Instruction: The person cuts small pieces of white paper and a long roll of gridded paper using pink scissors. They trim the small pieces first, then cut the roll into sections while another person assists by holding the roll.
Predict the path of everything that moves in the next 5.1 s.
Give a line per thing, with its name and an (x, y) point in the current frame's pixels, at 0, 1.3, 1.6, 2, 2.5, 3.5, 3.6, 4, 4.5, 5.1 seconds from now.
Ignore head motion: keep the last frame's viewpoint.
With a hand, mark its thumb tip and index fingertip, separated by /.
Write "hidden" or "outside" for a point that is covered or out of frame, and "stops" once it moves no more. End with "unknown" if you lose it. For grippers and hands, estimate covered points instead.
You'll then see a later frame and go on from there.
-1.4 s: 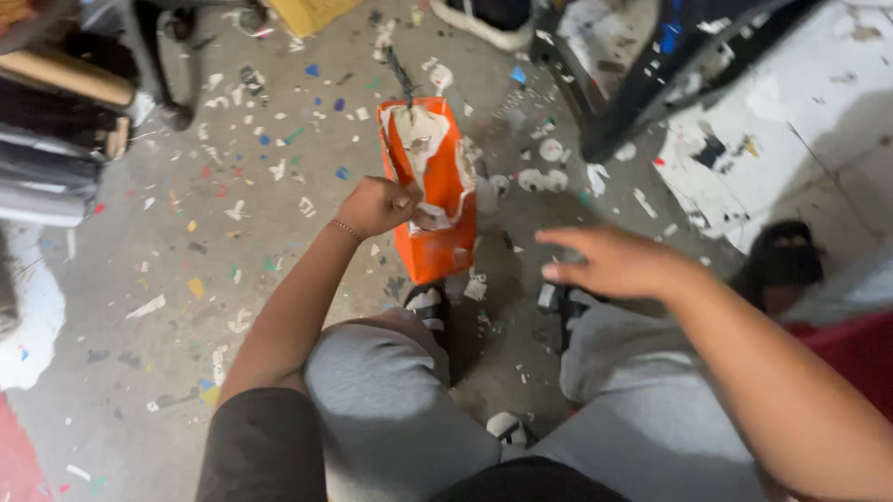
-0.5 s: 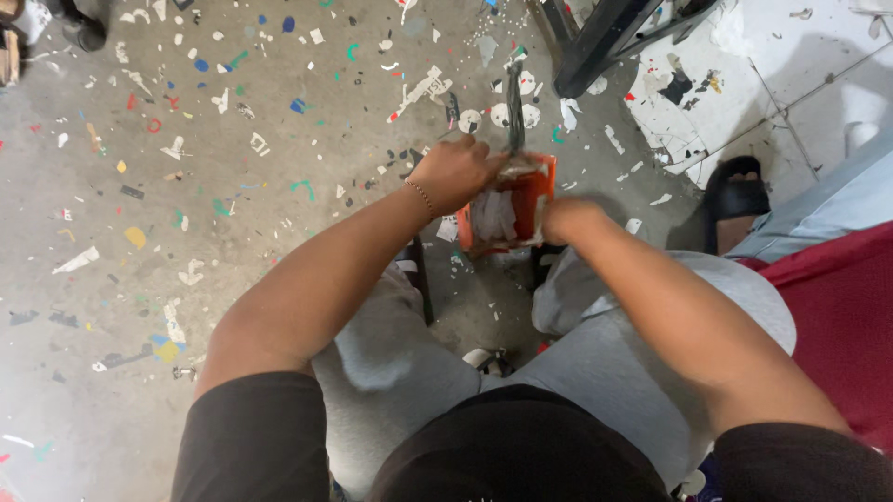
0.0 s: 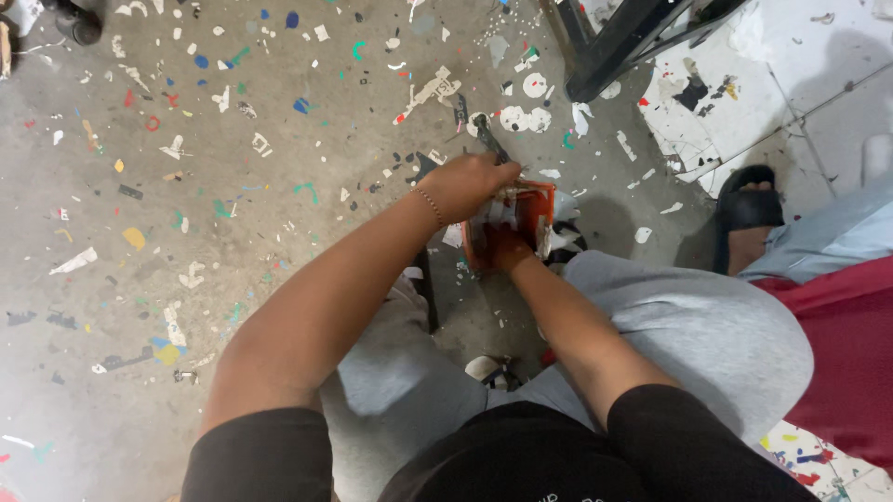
orange plastic container: (511, 223) (525, 254) stops
small white paper strip: hidden (567, 165) (560, 175) (549, 201) (558, 205) (538, 211) (539, 212) (541, 216) (548, 213) (548, 205)
left hand: (487, 193)/(512, 176) (513, 147)/(533, 119) (551, 179)/(562, 160) (542, 186)/(563, 184) (552, 186)/(565, 196) (544, 179)/(556, 160) (546, 183)/(556, 164) (548, 191)/(558, 162) (543, 184)/(557, 152) (545, 188)/(556, 142)
right hand: (478, 262)/(485, 238) (576, 172)/(568, 167) (580, 180)/(563, 170) (579, 193)/(585, 162) (565, 183)/(569, 159) (555, 198)/(557, 174) (560, 192)/(563, 162) (564, 190)/(559, 169) (562, 192)/(554, 166) (560, 203)/(562, 172)

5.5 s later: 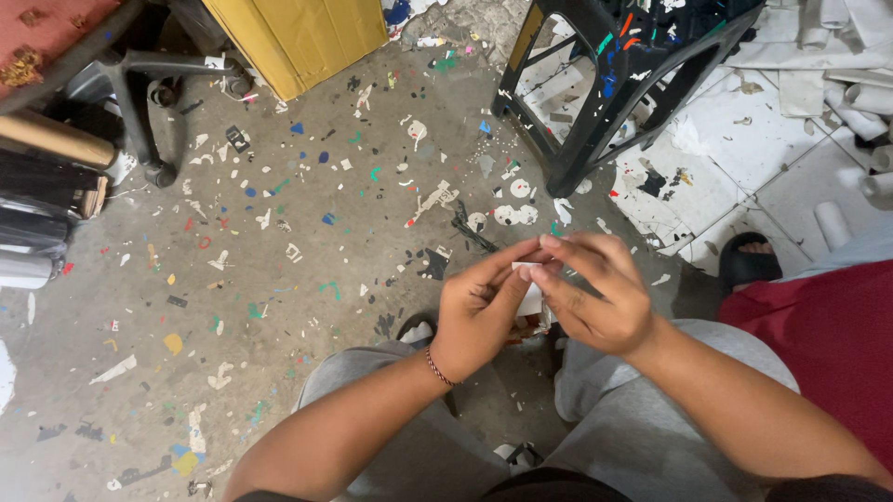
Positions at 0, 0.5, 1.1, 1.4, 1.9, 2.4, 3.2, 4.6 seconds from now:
small white paper strip: (529, 289) (533, 283) (535, 287) (524, 278) (524, 278) (524, 276) (522, 270) (555, 240)
left hand: (528, 274)/(537, 241) (536, 288)/(538, 272) (542, 296)/(538, 269) (535, 286)/(537, 282) (534, 290)/(540, 274) (532, 284)/(533, 277) (531, 281)/(532, 275) (554, 266)/(547, 251)
right hand: (544, 280)/(533, 268) (560, 293)/(558, 279) (554, 291)/(558, 281) (555, 281)/(550, 272) (549, 285)/(549, 276) (547, 281)/(545, 270) (547, 278)/(544, 268) (523, 244)/(525, 241)

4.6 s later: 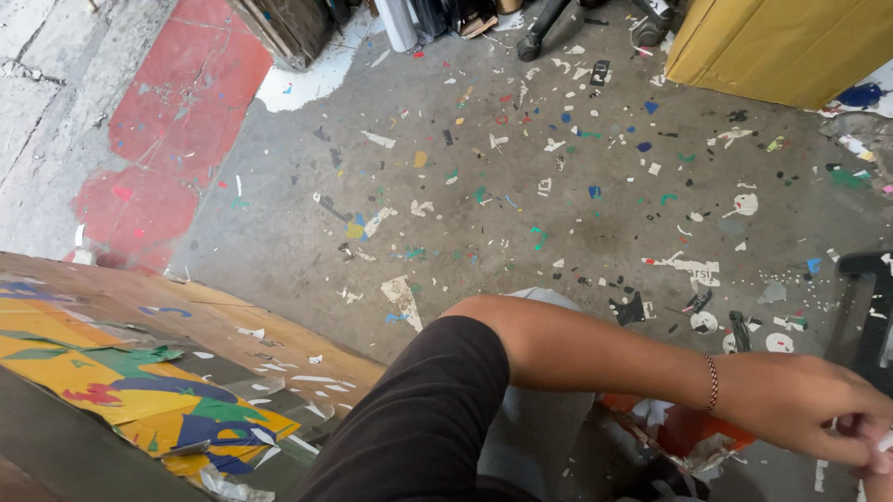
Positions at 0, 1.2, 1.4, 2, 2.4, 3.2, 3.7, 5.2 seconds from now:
small white paper strip: (885, 442) (833, 417) (855, 401) outside outside outside outside outside
translucent film strip: hidden (875, 372) (837, 360) (874, 374) (862, 360) (862, 361) (869, 364) (888, 358)
left hand: (865, 462)/(865, 441) (860, 353)/(882, 344) (838, 352)/(861, 337) (851, 346)/(869, 350) (838, 330)/(863, 344) (823, 320)/(868, 314) (823, 335)/(872, 339) (879, 366)/outside
right hand: (826, 405)/(829, 404) (873, 445)/(877, 440) (878, 431)/(887, 428) outside outside outside outside (892, 449)/(860, 432)

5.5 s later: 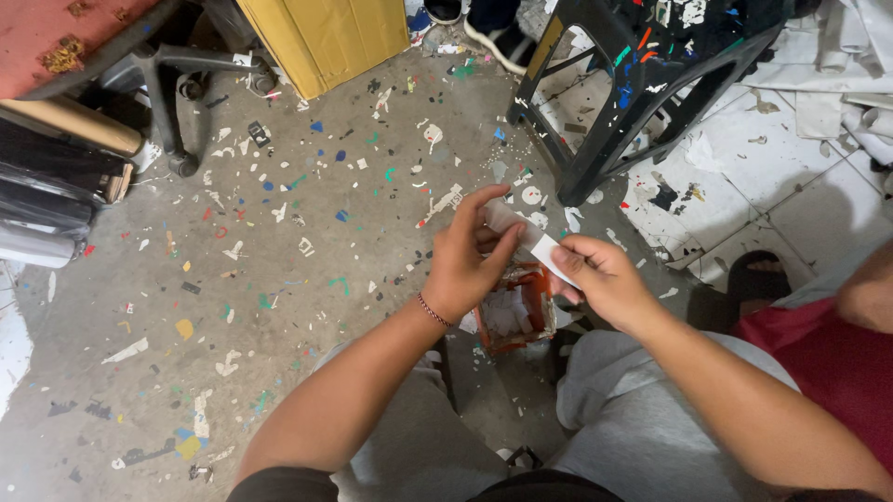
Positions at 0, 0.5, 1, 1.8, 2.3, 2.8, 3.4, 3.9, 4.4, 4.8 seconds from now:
small white paper strip: (555, 261) (562, 256) (560, 254) (522, 237) (536, 206) (526, 212) (544, 193) (605, 209) (566, 213) (566, 223)
translucent film strip: (511, 223) (519, 230) (519, 231) (485, 196) (478, 191) (474, 198) (484, 201) (545, 237) (535, 254) (543, 268)
pink scissors: hidden hidden hidden outside (663, 174) (642, 204) (607, 235) (636, 219) (593, 227) (601, 228)
left hand: (519, 233)/(503, 188) (520, 237)/(495, 187) (523, 238)/(496, 185) (494, 207)/(482, 168) (483, 194)/(467, 163) (475, 198)/(467, 175) (491, 203)/(483, 199) (534, 243)/(533, 224) (542, 243)/(535, 239) (546, 254)/(541, 255)
right hand: (559, 251)/(549, 270) (555, 249)/(550, 255) (552, 247)/(547, 254) outside (654, 203)/(646, 161) (627, 224)/(663, 205) (565, 252)/(594, 215) (592, 227)/(628, 197) (559, 244)/(590, 206) (566, 247)/(593, 208)

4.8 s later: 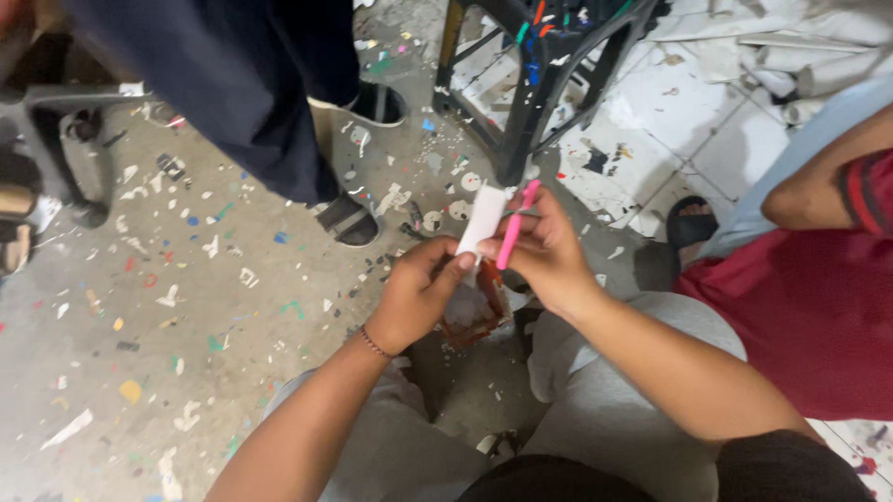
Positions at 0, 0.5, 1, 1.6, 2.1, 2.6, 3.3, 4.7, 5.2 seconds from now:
small white paper strip: (483, 223) (486, 222) (470, 213) (469, 293) (479, 281) (486, 261) (477, 258) (487, 211) (488, 208)
translucent film strip: (469, 273) (464, 281) (454, 276) (453, 322) (449, 321) (458, 273) (451, 269) (455, 247) (436, 256)
pink scissors: (518, 222) (527, 218) (554, 211) (519, 233) (519, 234) (495, 239) (504, 220) (518, 197) (537, 184)
left hand: (468, 259)/(465, 260) (469, 268)/(471, 266) (456, 256)/(466, 260) (465, 287)/(476, 287) (465, 289)/(471, 297) (454, 265)/(457, 261) (450, 265)/(451, 256) (441, 260)/(432, 216) (434, 248)/(432, 240)
right hand: (487, 248)/(507, 203) (494, 242)/(514, 205) (503, 227)/(547, 193) (506, 268)/(508, 225) (507, 270)/(505, 228) (498, 258)/(498, 222) (488, 250)/(493, 204) (507, 223)/(520, 183) (511, 215)/(535, 172)

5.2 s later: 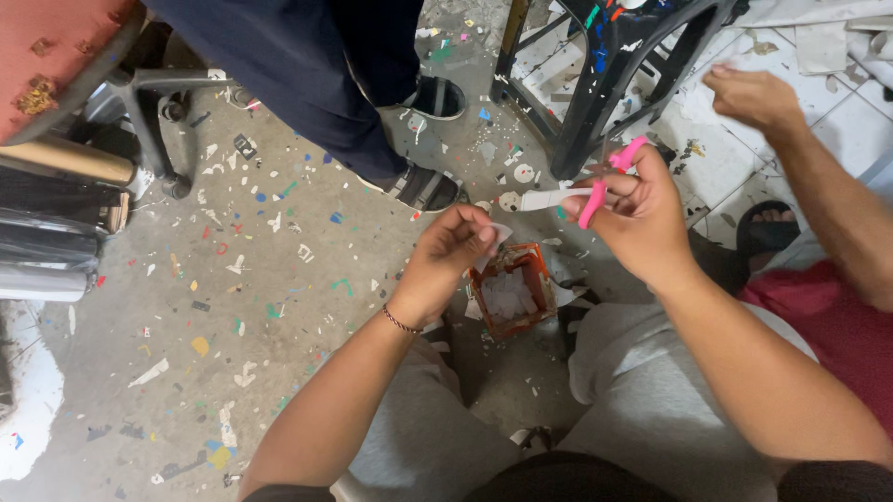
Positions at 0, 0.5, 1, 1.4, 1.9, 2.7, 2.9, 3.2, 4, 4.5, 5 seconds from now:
small white paper strip: (551, 198) (556, 210) (552, 206) (566, 197) (547, 232) (532, 241) stops
translucent film strip: (493, 243) (470, 242) (477, 243) (486, 209) (498, 255) (492, 242) hidden hidden hidden hidden hidden
pink scissors: (607, 176) (608, 179) (610, 179) (621, 178) (593, 197) (568, 202) (572, 215) (575, 209) (581, 218) (572, 219) (569, 220)
left hand: (491, 234)/(490, 226) (462, 240)/(472, 232) (479, 237)/(473, 229) (479, 230)/(468, 222) (488, 252)/(490, 246) (489, 242)/(482, 203) (496, 249)/(491, 206) (494, 252)/(492, 205) (487, 246)/(492, 211) stops
right hand: (575, 207)/(605, 162) (580, 210)/(605, 171) (576, 209)/(599, 176) (589, 201)/(614, 163) (564, 229)/(575, 186) (551, 241)/(561, 195) (549, 248)/(556, 204) (551, 245)/(559, 197) (550, 250)/(573, 203) (545, 250)/(569, 206) (544, 252)/(565, 203)

